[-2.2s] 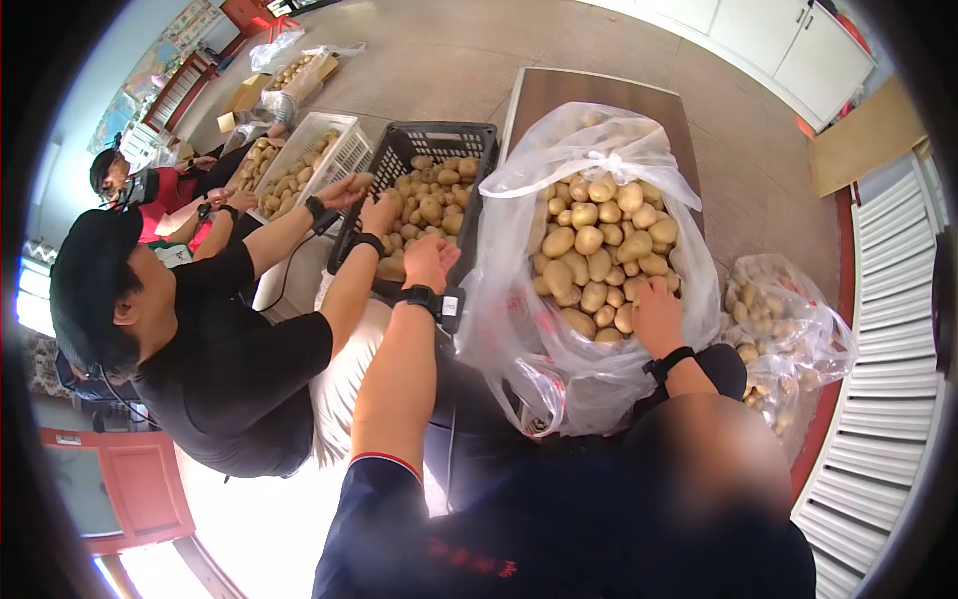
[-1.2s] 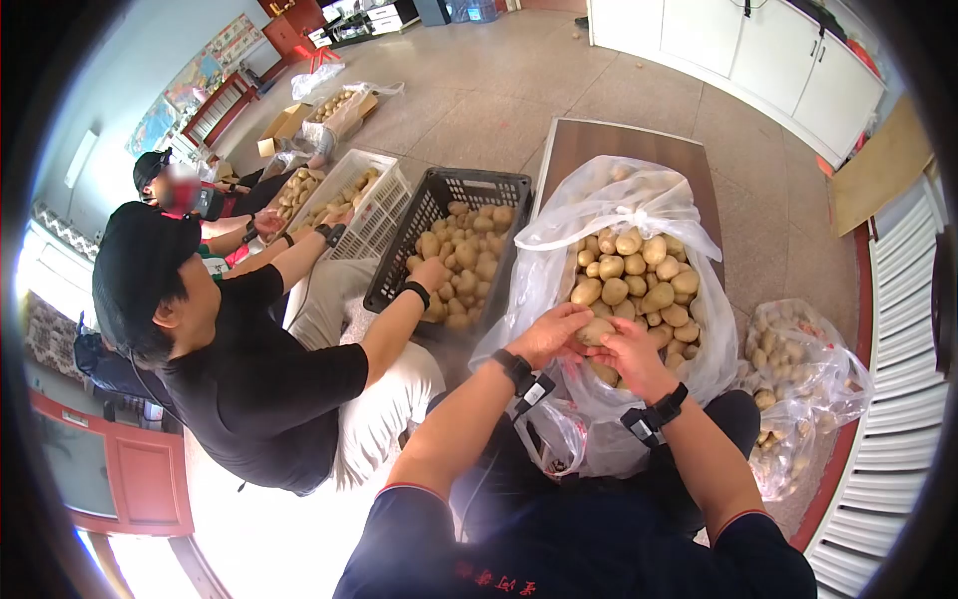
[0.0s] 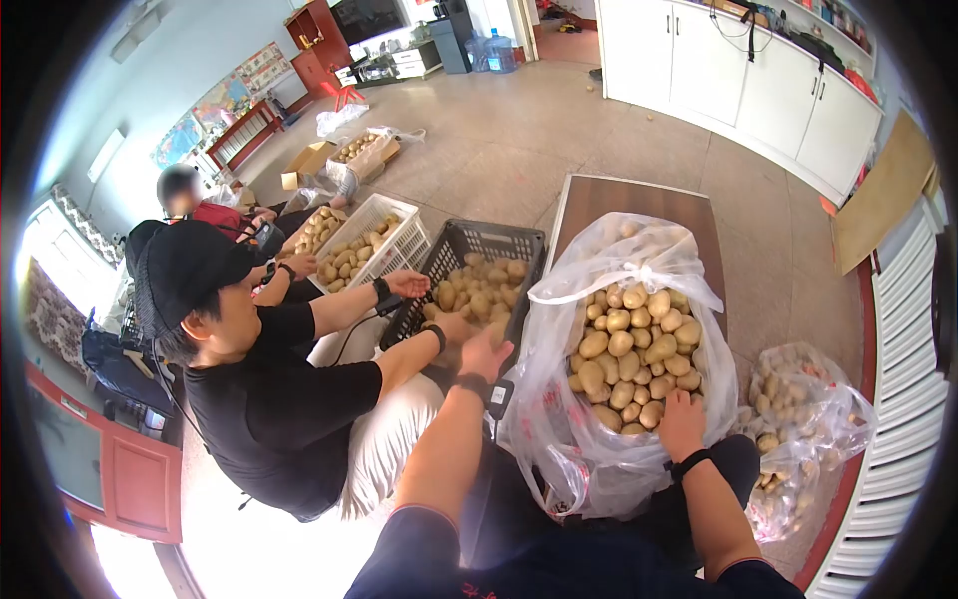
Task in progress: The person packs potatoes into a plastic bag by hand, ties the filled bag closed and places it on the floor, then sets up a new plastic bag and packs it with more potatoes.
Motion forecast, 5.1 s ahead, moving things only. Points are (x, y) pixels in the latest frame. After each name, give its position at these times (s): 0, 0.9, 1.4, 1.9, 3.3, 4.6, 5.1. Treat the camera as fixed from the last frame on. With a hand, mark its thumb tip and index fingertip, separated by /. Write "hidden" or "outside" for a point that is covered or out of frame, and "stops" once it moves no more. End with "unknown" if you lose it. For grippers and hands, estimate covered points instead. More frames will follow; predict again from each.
large tan potato: hidden hidden (662, 390) (653, 386) (500, 335) hidden hidden
oblong yellow potato: hidden hidden hidden hidden (612, 393) (604, 386) (588, 384)
left hand: (496, 336)/(496, 327) (485, 339)/(481, 328) (491, 333)/(491, 330) (522, 332)/(525, 333) (485, 326)/(494, 329) (481, 336)/(482, 333) (526, 338)/(529, 340)
right hand: (667, 417)/(672, 403) (674, 416)/(675, 406) (659, 410)/(665, 387) (653, 393)/(660, 368) (608, 402)/(611, 379) (603, 394)/(608, 371) (589, 388)/(592, 372)

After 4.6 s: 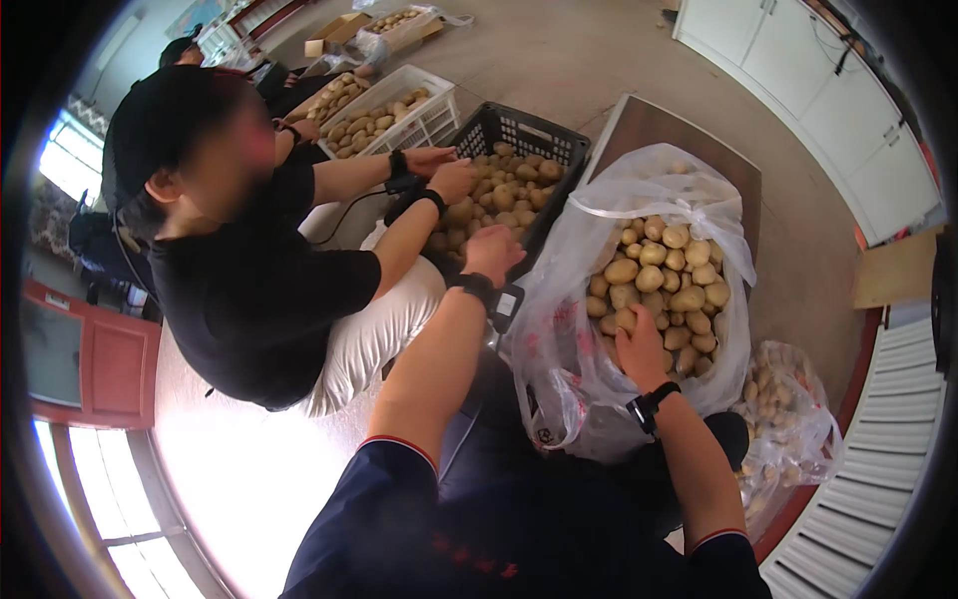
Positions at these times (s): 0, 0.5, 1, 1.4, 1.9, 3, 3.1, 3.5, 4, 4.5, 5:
oblong yellow potato: (626, 320) (615, 314) (598, 301) (567, 256) (509, 234) hidden hidden hidden hidden hidden hidden
large oblong potato: hidden (616, 351) (616, 351) (616, 351) (611, 349) (631, 334) (627, 331) (624, 322) (584, 249) (515, 232) (498, 232)
left hand: (506, 229)/(506, 226) (559, 244)/(560, 247) (605, 279)/(608, 287) (566, 235)/(573, 246) (502, 228)/(506, 229) (602, 267)/(600, 272) (613, 283)/(607, 290) (632, 294)/(629, 307) (569, 229)/(577, 240) (501, 222)/(507, 222) (507, 242)/(492, 240)
right hand: (622, 329)/(634, 306) (616, 318)/(621, 302) (615, 306)/(613, 286) (626, 339)/(625, 327) (610, 365)/(616, 349) (644, 323)/(631, 339) (637, 321)/(624, 336) (641, 321)/(627, 324) (665, 353)/(671, 347) (651, 367)/(670, 354) (654, 366)/(672, 355)

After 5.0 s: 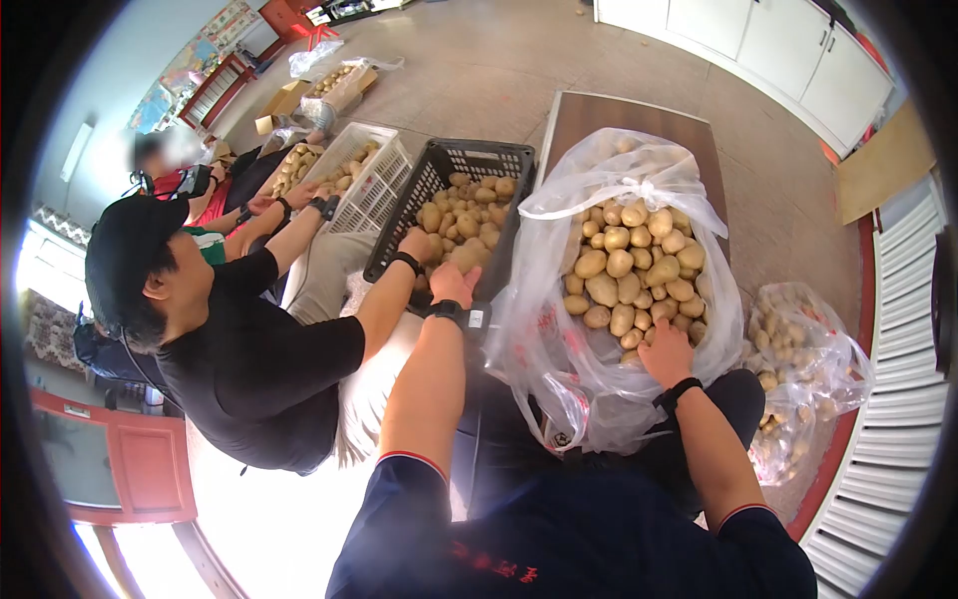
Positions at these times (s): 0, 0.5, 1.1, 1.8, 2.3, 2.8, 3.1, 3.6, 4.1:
rounded tan potato: hidden hidden (645, 326) (586, 312) (552, 284) (495, 256) (471, 259) (457, 260) hidden
long yellow potato: hidden hidden hidden hidden hidden hidden hidden (644, 341) (629, 364)
left hand: (474, 267)/(462, 269) (477, 251)/(478, 249) (518, 253)/(519, 253) (590, 292)/(596, 301) (549, 261)/(556, 272) (492, 251)/(496, 246) (475, 263)/(469, 253) (451, 257)/(457, 256) (472, 249)/(476, 251)
right hand: (645, 345)/(661, 329) (648, 346)/(660, 329) (653, 319)/(643, 315) (590, 312)/(593, 299) (630, 353)/(632, 341) (631, 369)/(639, 351) (632, 370)/(639, 352) (632, 352)/(648, 340) (626, 374)/(623, 363)

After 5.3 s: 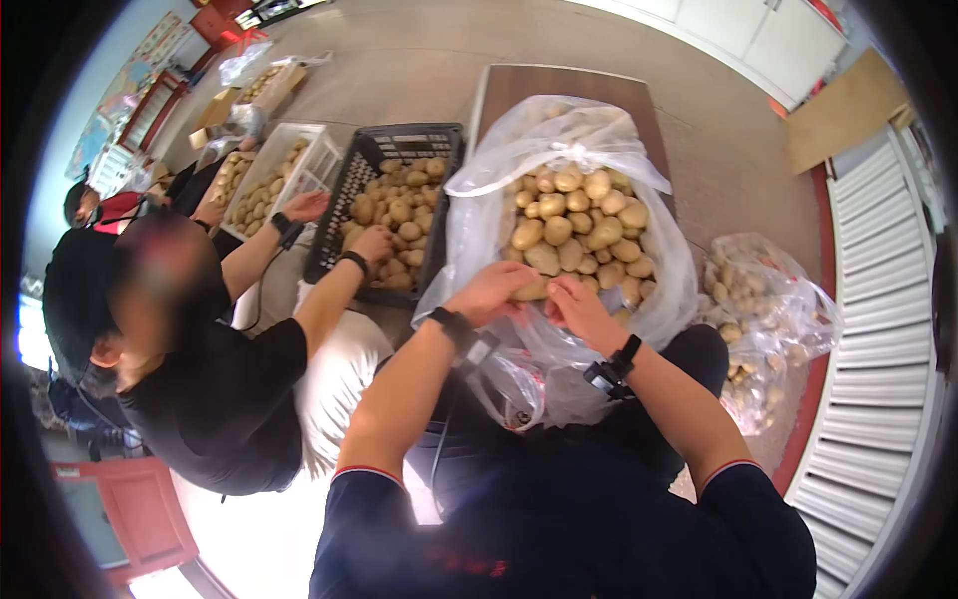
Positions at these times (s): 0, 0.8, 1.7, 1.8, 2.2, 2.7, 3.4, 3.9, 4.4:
long yellow potato: (530, 288) (429, 242) (391, 248) (388, 248) hidden hidden hidden hidden hidden
oval yellow potato: hidden hidden (599, 326) (597, 327) (583, 313) (545, 294) (500, 250) (433, 236) (407, 247)
left hand: (534, 272)/(538, 278) (436, 243)/(431, 234) (399, 253)/(399, 250) (399, 244)/(399, 244) (455, 232)/(459, 230) (543, 281)/(545, 284) (494, 235)/(501, 238) (422, 227)/(432, 229) (396, 239)/(405, 239)
right hand: (556, 285)/(547, 294) (616, 323)/(623, 309) (598, 336)/(607, 321) (594, 334)/(605, 320) (588, 295)/(588, 300) (564, 285)/(553, 284) (620, 279)/(631, 267) (642, 267)/(666, 259) (651, 251)/(663, 263)

